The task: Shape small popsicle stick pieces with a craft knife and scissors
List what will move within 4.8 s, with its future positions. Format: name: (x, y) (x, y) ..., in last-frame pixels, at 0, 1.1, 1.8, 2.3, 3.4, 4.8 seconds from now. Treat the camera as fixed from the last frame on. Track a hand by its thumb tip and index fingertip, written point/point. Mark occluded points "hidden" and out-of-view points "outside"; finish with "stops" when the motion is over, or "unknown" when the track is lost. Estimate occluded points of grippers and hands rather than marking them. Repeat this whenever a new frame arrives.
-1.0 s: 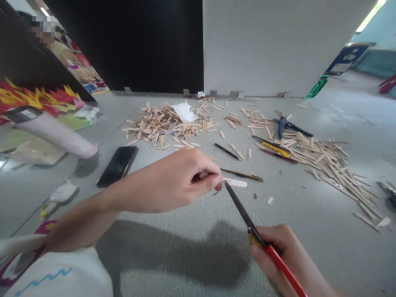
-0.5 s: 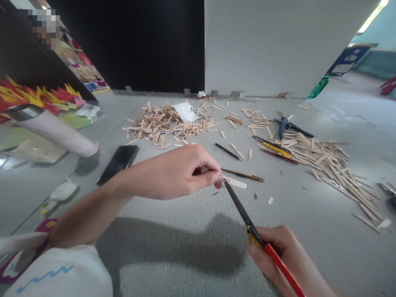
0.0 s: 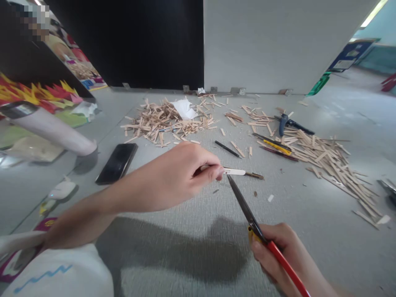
left hand: (218, 171)/(214, 189) (220, 177)/(195, 185) unknown
right hand: (243, 236)/(267, 261) (242, 236)/(272, 261) (237, 240)/(271, 262) (241, 235)/(272, 254) (244, 233)/(271, 257) (240, 235)/(273, 265)

